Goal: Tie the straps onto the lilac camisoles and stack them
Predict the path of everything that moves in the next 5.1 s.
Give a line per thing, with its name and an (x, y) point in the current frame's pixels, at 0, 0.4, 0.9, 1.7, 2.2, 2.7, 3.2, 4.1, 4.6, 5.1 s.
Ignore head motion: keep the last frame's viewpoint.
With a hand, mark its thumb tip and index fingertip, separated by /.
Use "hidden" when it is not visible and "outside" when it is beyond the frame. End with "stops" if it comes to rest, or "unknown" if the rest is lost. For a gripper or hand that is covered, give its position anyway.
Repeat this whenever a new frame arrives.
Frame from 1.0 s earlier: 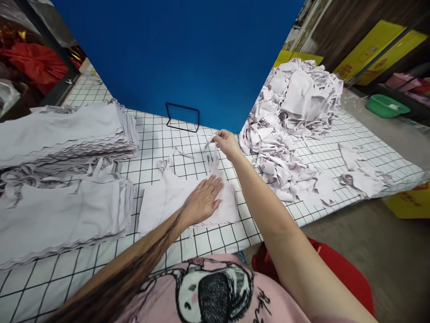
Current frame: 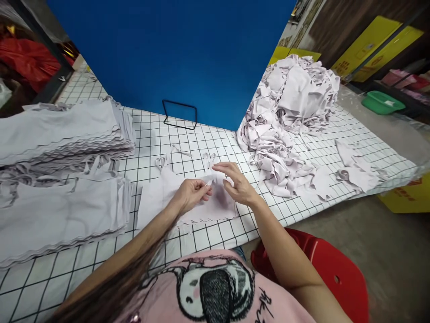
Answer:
left hand: (215, 186)/(212, 193) (210, 191)/(209, 192) (207, 187)/(205, 188) (207, 187)/(206, 191) (207, 187)/(205, 191) (209, 187)/(206, 191) (209, 187)/(208, 192) (213, 192)/(214, 175) (203, 183)/(209, 175) (170, 183)/(176, 172)
right hand: (222, 180)/(208, 170) (215, 186)/(215, 188) (209, 181)/(210, 184) (207, 184)/(208, 187) (207, 185)/(208, 186) (209, 185)/(210, 187) (212, 182)/(213, 189) (214, 151)/(213, 152) unknown

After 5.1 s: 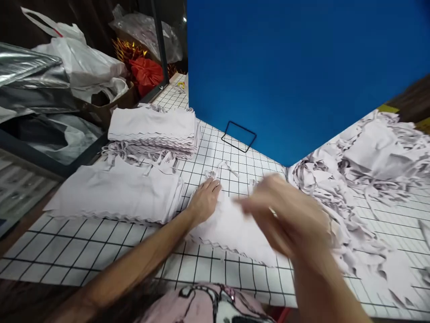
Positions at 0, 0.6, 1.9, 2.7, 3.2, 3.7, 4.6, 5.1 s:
left hand: (216, 197)/(224, 188) (216, 196)/(223, 187) (218, 195)/(224, 187) (235, 197)/(230, 200) (221, 202)/(221, 201) (219, 206)/(217, 199) (220, 205)/(216, 206) (220, 205)/(216, 207)
right hand: (234, 197)/(233, 193) (251, 187)/(240, 190) (248, 230)/(242, 232) (234, 181)/(233, 186) (226, 198)/(224, 201) (224, 197)/(224, 199) (222, 201)/(222, 204) (224, 201)/(223, 204)

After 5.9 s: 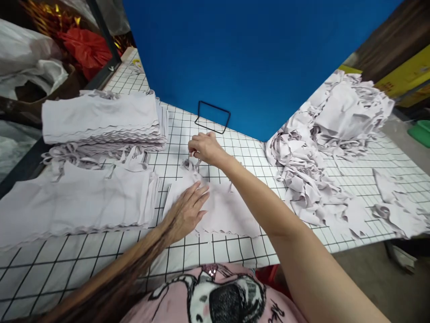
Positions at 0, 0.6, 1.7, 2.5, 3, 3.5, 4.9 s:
lilac camisole: (210, 207) (212, 218) stops
lilac camisole: hidden (306, 198) (228, 188) (249, 193) (216, 173) (193, 179) (195, 184)
left hand: (202, 209)/(210, 197) (220, 199)/(223, 191) (224, 195)/(216, 181) (303, 222)/(293, 216) (220, 126)/(223, 136) (187, 146)/(180, 148) (185, 154)/(191, 152)
right hand: (191, 153)/(190, 154) (310, 185)/(307, 184) (278, 192)/(278, 187) (290, 213)/(289, 213) (282, 189)/(285, 189) (230, 191)/(232, 183) (201, 177)/(200, 159)

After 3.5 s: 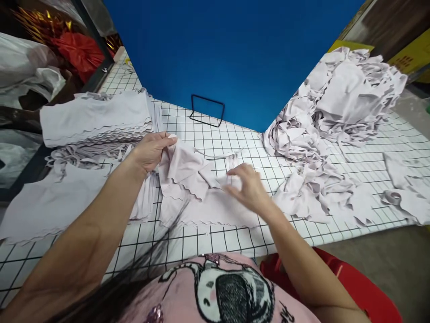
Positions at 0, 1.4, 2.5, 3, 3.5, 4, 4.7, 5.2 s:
lilac camisole: (188, 172) (186, 177) (211, 96) (247, 124) (217, 115) (216, 114) (209, 193) (202, 192)
left hand: (180, 140)/(173, 143) (173, 147)/(180, 145) (117, 85)/(124, 92) (137, 110)/(150, 113) (138, 86)/(145, 95) (151, 113)/(157, 114) (172, 212)/(178, 210) (171, 213)/(175, 215)
right hand: (226, 183)/(228, 175) (191, 169)/(190, 152) (345, 14)/(331, 48) (370, 46)/(347, 69) (311, 86)/(309, 92) (274, 134)/(276, 128) (183, 184)/(179, 182) (179, 169)/(195, 176)

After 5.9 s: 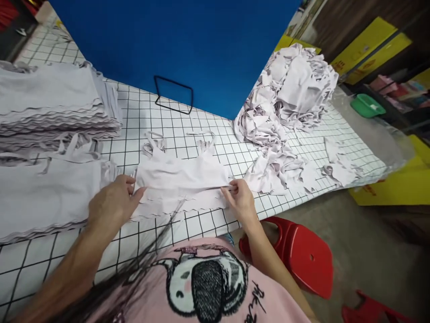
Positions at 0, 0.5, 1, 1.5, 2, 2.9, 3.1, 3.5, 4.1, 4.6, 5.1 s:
lilac camisole: (183, 176) (183, 179) (184, 187) (182, 187) (176, 186) (175, 185) (175, 186) (174, 186) stops
left hand: (145, 187)/(133, 184) (139, 186)/(126, 191) (141, 188)/(133, 187) (134, 192)/(127, 186) (210, 174)/(215, 166) (212, 174)/(217, 167) (213, 174)/(218, 166) (211, 183)/(215, 163) (212, 175)/(216, 167) (212, 174)/(217, 172) (211, 174)/(220, 165)
right hand: (224, 189)/(229, 187) (234, 193)/(235, 197) (227, 190)/(230, 193) (221, 191)/(223, 182) (212, 151)/(214, 155) (211, 152)/(204, 138) (218, 171)/(212, 168) (194, 180)/(206, 181) (213, 194)/(216, 201) (203, 156)/(211, 159) (211, 154)/(215, 154)

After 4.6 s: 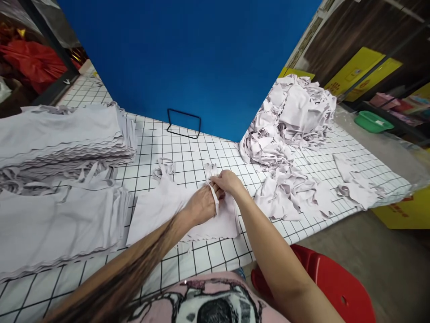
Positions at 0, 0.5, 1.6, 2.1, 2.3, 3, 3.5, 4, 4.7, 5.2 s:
lilac camisole: (183, 214) (181, 215) (185, 210) (190, 211) (191, 210) (185, 210) (187, 210) (192, 210) (188, 213) (189, 212)
left hand: (220, 198)/(225, 197) (219, 198)/(228, 189) (221, 198)/(222, 187) (230, 198)/(232, 205) (236, 188)/(242, 193) (230, 205)/(232, 213) (227, 196)/(230, 197) (230, 204)/(229, 204) (219, 206)/(219, 206) (224, 209)/(221, 211)
right hand: (210, 179)/(218, 183) (218, 177)/(222, 177) (249, 220)/(247, 224) (246, 203)/(240, 207) (241, 209)/(234, 214) (231, 198)/(231, 200) (232, 189)/(231, 187) (233, 190)/(231, 188) (219, 190)/(223, 181) (217, 194)/(219, 190)

